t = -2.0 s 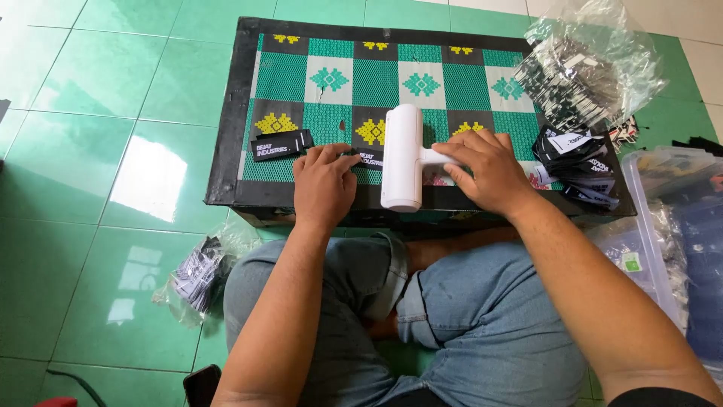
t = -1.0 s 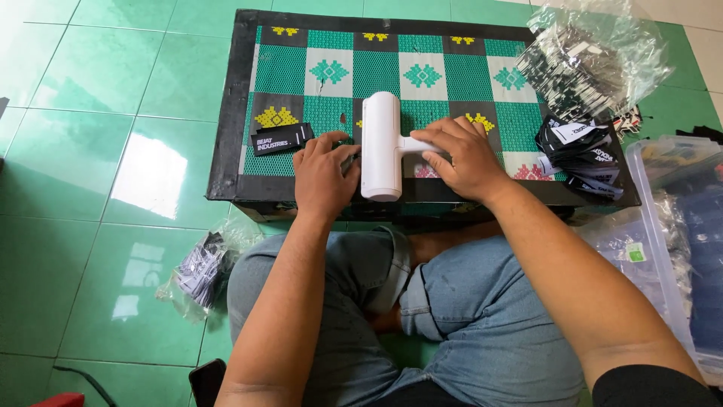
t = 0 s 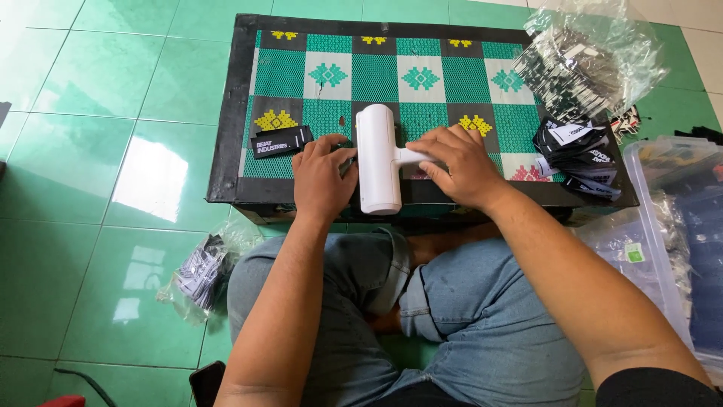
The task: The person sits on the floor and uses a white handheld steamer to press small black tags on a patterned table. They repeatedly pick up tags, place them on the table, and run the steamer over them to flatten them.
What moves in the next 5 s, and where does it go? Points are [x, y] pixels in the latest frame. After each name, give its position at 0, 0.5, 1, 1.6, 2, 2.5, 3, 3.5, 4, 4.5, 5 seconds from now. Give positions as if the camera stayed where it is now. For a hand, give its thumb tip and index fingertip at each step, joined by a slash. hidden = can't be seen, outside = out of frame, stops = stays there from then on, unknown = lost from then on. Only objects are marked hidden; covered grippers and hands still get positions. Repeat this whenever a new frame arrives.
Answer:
white handheld roller (steamer): [383, 158] [395, 156] [411, 151] [390, 155] [412, 151] [391, 155] [424, 145] [425, 144] [382, 144] [391, 145] [395, 142]
black tag with white back: [352, 158] [362, 159] [371, 159] [361, 159] [371, 159] [361, 159] [364, 145] [360, 143] [361, 148] stops
left hand: [354, 165]/[354, 155] [353, 163]/[355, 153] [354, 164]/[356, 154] [354, 165]/[356, 154] [355, 165]/[356, 154] [353, 164]/[355, 153] [363, 167]/[348, 167] [363, 165]/[364, 152] [358, 165]/[361, 159] [348, 163]/[350, 137] [349, 161]/[355, 141]
right hand: [422, 163]/[410, 148] [435, 162]/[422, 146] [451, 157]/[440, 140] [431, 161]/[418, 144] [451, 158]/[440, 139] [431, 162]/[418, 145] [465, 154]/[453, 135] [467, 155]/[456, 135] [422, 151]/[411, 134] [431, 151]/[418, 135] [437, 149]/[423, 130]

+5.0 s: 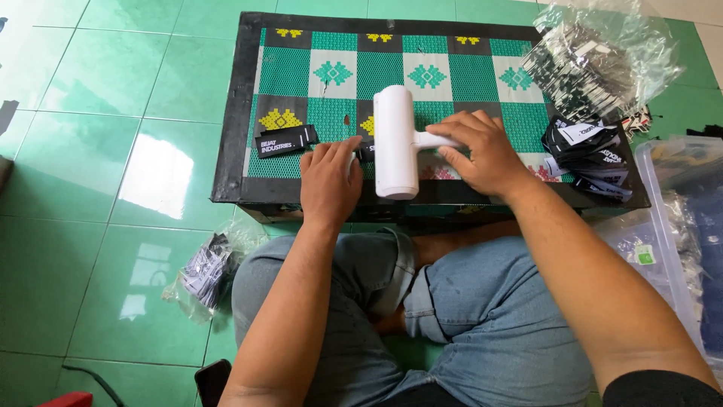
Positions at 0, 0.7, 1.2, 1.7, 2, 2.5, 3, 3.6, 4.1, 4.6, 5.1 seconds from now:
white handheld roller (steamer): [400, 141] [416, 145] [394, 160] [409, 162] [408, 157] [401, 161] [422, 159] [396, 169] [418, 171] [441, 147] [441, 153]
black tag with white back: [367, 150] [375, 151] [363, 150] [371, 151] [372, 150] [368, 151] [378, 151] [362, 149] [373, 152] [376, 159] [369, 172]
left hand: [353, 161]/[359, 140] [354, 166]/[361, 156] [354, 166]/[361, 157] [354, 167]/[361, 156] [353, 167]/[361, 156] [353, 166]/[360, 156] [354, 166]/[360, 157] [355, 166]/[359, 156] [355, 167]/[360, 157] [357, 165]/[355, 145] [357, 168]/[356, 162]
right hand: [442, 148]/[429, 129] [458, 153]/[445, 134] [436, 163]/[422, 146] [451, 164]/[437, 150] [451, 159]/[438, 144] [442, 162]/[430, 149] [463, 159]/[451, 147] [434, 169]/[423, 157] [458, 169]/[448, 160] [490, 155]/[476, 136] [490, 161]/[476, 143]

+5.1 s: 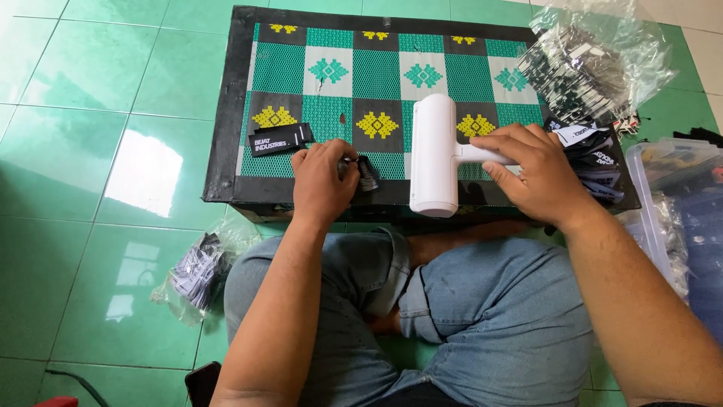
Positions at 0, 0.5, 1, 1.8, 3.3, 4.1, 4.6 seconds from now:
white handheld roller (steamer): [438, 154] [438, 152] [439, 147] [438, 146] [395, 167] [406, 168] [404, 166]
black tag with white back: [365, 172] [356, 169] [381, 146] [373, 159] stops
left hand: [353, 168]/[352, 161] [353, 164]/[358, 166] [370, 146]/[374, 147] [362, 151]/[367, 150] [363, 178]/[368, 164] stops
right hand: [487, 162]/[473, 144] [485, 161]/[473, 141] [486, 158]/[475, 137] [484, 159]/[474, 136] [437, 174]/[423, 155] [447, 172]/[435, 159] [446, 166]/[435, 153]

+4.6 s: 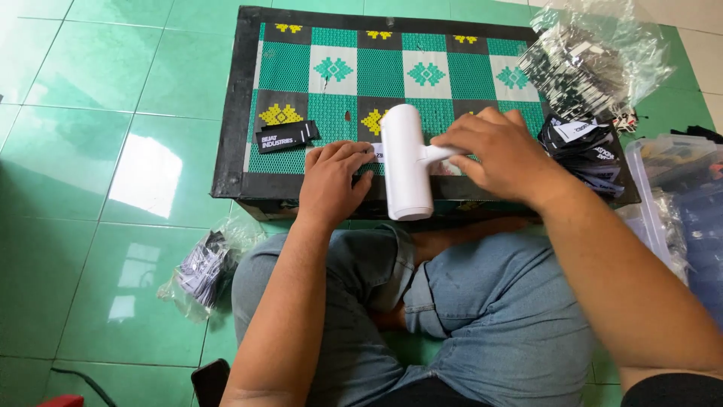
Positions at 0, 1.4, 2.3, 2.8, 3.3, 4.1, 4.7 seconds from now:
white handheld roller (steamer): [410, 161] [428, 154] [409, 167] [415, 156] [401, 167] [452, 106] [442, 115]
black tag with white back: [376, 153] [377, 151] [371, 152] [375, 152] [366, 152] [380, 153] [316, 126]
left hand: [369, 176]/[372, 156] [357, 163]/[362, 142] [360, 166]/[365, 154] [360, 167]/[365, 156] [359, 166]/[364, 154] [361, 154]/[360, 130] [305, 130]/[314, 113]
right hand: [452, 160]/[441, 148] [472, 157]/[461, 142] [448, 165]/[436, 157] [458, 157]/[446, 144] [440, 165]/[428, 155] [476, 137]/[480, 113] [469, 142]/[471, 120]

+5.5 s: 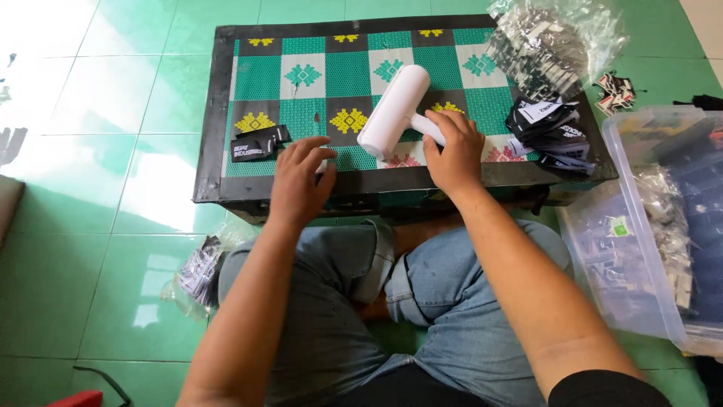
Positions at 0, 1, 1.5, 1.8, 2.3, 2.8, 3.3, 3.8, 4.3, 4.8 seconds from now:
bunch of black tags: [547, 127] [537, 121] [500, 92] [468, 76] [464, 81] [464, 81] [469, 56] [415, 135] [438, 148] [433, 53]
right hand: [428, 139]/[428, 115] [532, 145]/[526, 103] [499, 108]/[498, 73] [467, 91]/[465, 57] [468, 90]/[464, 66] [473, 86]/[460, 67] [477, 65]/[470, 44] [443, 140]/[416, 127] [457, 151]/[443, 139] [444, 61]/[441, 42]

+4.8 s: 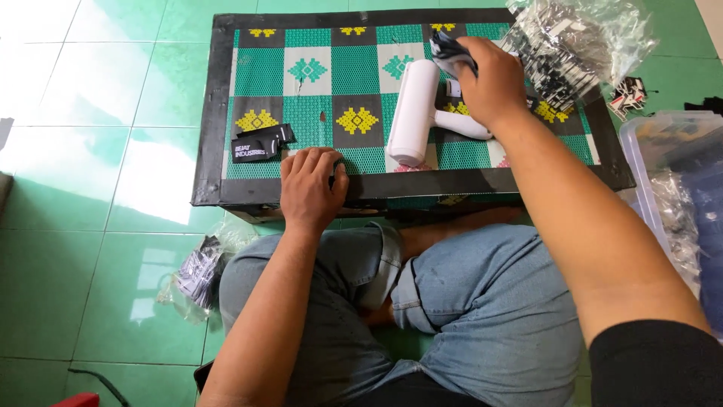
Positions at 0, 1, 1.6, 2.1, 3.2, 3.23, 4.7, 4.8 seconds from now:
white handheld roller (steamer): [418, 113] [418, 113] [419, 114] [432, 105] [430, 116] [430, 117] [435, 121] [434, 123]
bunch of black tags: [450, 52] [367, 68] [397, 66] stops
black tag with white lettering: hidden hidden hidden hidden [384, 56] [384, 56] [400, 60] [392, 71]
left hand: [341, 166]/[338, 158] [340, 166]/[337, 160] [346, 160]/[340, 148] [357, 137]/[353, 122] [368, 66]/[374, 60] [368, 65]/[374, 60] [382, 56]/[383, 54] [375, 65]/[372, 62]
right hand: [460, 60]/[458, 39] [391, 76]/[371, 64] [453, 144]/[451, 113] [455, 129]/[457, 110] [453, 149]/[451, 128] stops

